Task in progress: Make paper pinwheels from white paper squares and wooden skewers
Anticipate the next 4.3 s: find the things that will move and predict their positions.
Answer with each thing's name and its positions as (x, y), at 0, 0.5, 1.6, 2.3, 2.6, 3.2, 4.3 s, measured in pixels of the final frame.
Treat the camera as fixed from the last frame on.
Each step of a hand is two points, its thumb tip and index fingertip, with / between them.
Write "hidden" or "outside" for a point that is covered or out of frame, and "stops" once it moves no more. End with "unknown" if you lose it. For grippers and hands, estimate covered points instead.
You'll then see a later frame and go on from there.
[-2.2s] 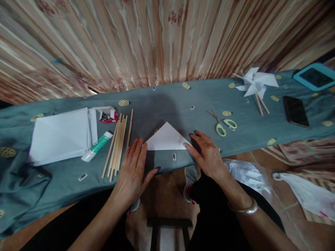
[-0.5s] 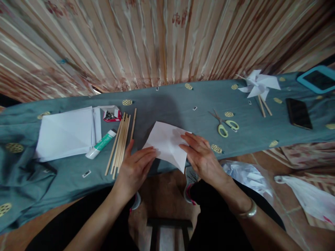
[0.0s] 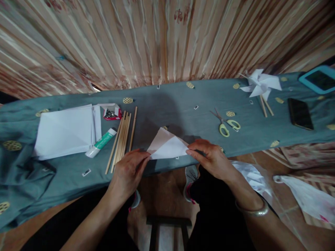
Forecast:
white paper square: (166, 146) (169, 158) (163, 149) stops
left hand: (149, 158)/(152, 157) (149, 165)/(157, 162) (170, 171)/(173, 154) (170, 163)/(175, 149) (169, 168)/(176, 154) unknown
right hand: (188, 151)/(186, 155) (187, 155)/(179, 153) (185, 150)/(179, 144) (186, 149)/(183, 146) stops

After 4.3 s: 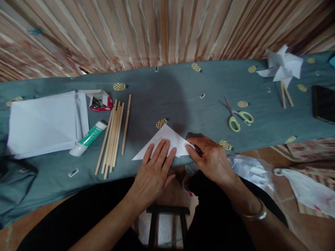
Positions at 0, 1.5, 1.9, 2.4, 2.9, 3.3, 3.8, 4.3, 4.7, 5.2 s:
white paper square: (164, 144) (167, 148) (165, 147) (167, 121) (162, 153) (163, 147) (166, 123) (152, 93) (132, 77) (124, 79)
green-handled scissors: (235, 115) (235, 115) (235, 115) (235, 115) (235, 115) (234, 115) (232, 117) (204, 117) (181, 142) (184, 145)
left hand: (174, 174)/(176, 150) (139, 185)/(138, 166) (144, 182)/(137, 167) (135, 165)/(120, 137) (135, 149)/(135, 144) (134, 146)/(134, 140) (93, 124)/(101, 111) (118, 87)/(117, 87) (107, 85)/(104, 82) (98, 82)/(95, 85)
right hand: (188, 145)/(185, 142) (206, 148)/(199, 134) (183, 147)/(184, 136) (196, 140)/(191, 138) (197, 170)/(189, 160) (234, 123)/(237, 113) (230, 121)/(233, 124) (203, 123)/(199, 118) (186, 152)/(177, 140) (187, 153)/(172, 143)

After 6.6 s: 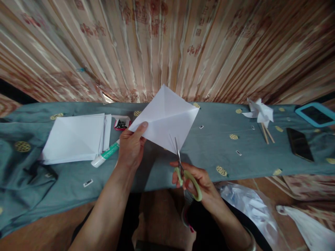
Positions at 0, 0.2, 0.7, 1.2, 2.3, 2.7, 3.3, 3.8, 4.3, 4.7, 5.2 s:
white paper square: (165, 118) (165, 118) (165, 118) (166, 117) (166, 117) (166, 118) (166, 118) (170, 122) (176, 126) stops
left hand: (151, 123)/(146, 121) (150, 122)/(146, 120) (150, 122)/(146, 119) (150, 123)/(145, 121) (151, 122)/(146, 122) (151, 122)/(145, 123) (150, 123)/(146, 122) (155, 125)/(152, 124) (160, 128)/(156, 125) stops
right hand: (186, 183)/(171, 166) (184, 183)/(171, 167) (181, 181)/(171, 168) (182, 180)/(172, 167) (178, 181)/(171, 170) (179, 180)/(172, 169) (179, 182)/(172, 171) (183, 178)/(173, 169) stops

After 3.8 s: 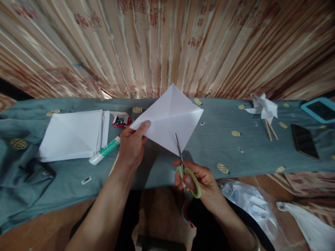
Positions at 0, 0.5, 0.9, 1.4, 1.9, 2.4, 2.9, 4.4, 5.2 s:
white paper square: (170, 118) (175, 122) (175, 122) (175, 122) (175, 122) (175, 123) (175, 123) (176, 129) (177, 129)
left hand: (153, 121)/(150, 119) (159, 124)/(154, 121) (159, 125)/(155, 122) (159, 125)/(155, 122) (158, 125)/(154, 122) (159, 125)/(154, 122) (160, 125)/(154, 122) (160, 128)/(158, 126) (162, 129)/(159, 129)
right hand: (182, 176)/(172, 166) (183, 173)/(174, 164) (183, 174)/(176, 166) (182, 174)/(175, 165) (180, 175)/(175, 168) (181, 174)/(175, 168) (181, 174)/(176, 167) (188, 168)/(181, 165) (186, 168)/(181, 165)

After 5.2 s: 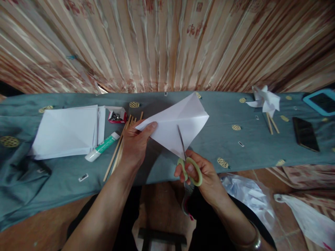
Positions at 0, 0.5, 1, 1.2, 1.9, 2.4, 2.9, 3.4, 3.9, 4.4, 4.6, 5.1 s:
white paper square: (175, 123) (176, 123) (175, 124) (176, 124) (167, 119) (175, 136) (179, 152) (183, 130) (163, 129) (158, 127) (156, 124) (156, 121)
green-handled scissors: (185, 157) (185, 157) (185, 156) (185, 156) (187, 164) (234, 140) (207, 148) (204, 137) (192, 137) (188, 132) (186, 134) (177, 152)
left hand: (159, 123)/(156, 123) (159, 123)/(156, 123) (159, 123)/(156, 122) (158, 123)/(156, 121) (151, 119)/(147, 117) (159, 132)/(155, 128) (169, 138)/(168, 139) (196, 163)/(185, 138) (146, 130)/(153, 122) (156, 127)/(152, 119) (155, 128)/(148, 117) (154, 127)/(148, 118)
right hand: (185, 163)/(180, 161) (185, 162)/(180, 161) (185, 162)/(181, 163) (185, 162)/(179, 161) (188, 174)/(176, 158) (217, 146)/(221, 138) (194, 156)/(197, 146) (195, 142)/(199, 133) (175, 141)/(182, 136) (172, 136)/(178, 137) (175, 138)/(178, 139) (174, 164)/(169, 159)

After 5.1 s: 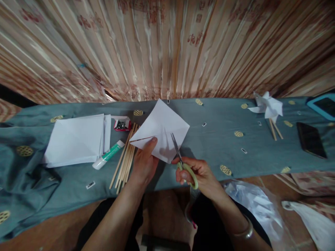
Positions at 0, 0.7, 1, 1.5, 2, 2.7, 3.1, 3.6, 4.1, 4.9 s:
white paper square: (161, 131) (152, 124) (154, 124) (153, 123) (157, 124) stops
green-handled scissors: (181, 162) (181, 170) (179, 170) (179, 175) (180, 172) stops
left hand: (158, 137)/(153, 127) (144, 132)/(140, 122) (147, 132)/(143, 121) (144, 131)/(144, 122) (148, 133)/(147, 123) stops
right hand: (178, 174)/(173, 168) (175, 184)/(172, 175) (175, 183)/(170, 174) (175, 189)/(168, 180) (177, 183)/(168, 175) (177, 183)/(169, 174) (176, 183)/(168, 174) (175, 183)/(169, 174) stops

